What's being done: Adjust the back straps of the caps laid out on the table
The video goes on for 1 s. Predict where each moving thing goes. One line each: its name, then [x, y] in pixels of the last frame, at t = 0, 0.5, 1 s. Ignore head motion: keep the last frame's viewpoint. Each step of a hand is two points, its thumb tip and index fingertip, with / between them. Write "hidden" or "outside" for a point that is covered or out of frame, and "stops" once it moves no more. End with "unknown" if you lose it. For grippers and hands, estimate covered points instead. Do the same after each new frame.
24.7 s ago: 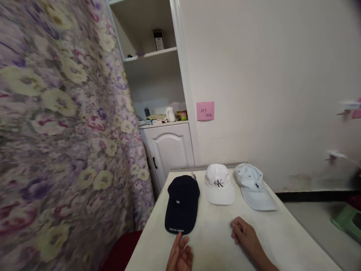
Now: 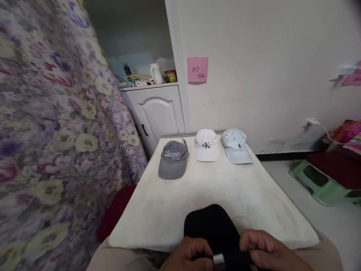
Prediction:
left hand: [216, 268]/[211, 270] [220, 270]/outside unknown
right hand: [250, 257]/[244, 260] [239, 260]/[234, 251] [231, 270]/[229, 264]

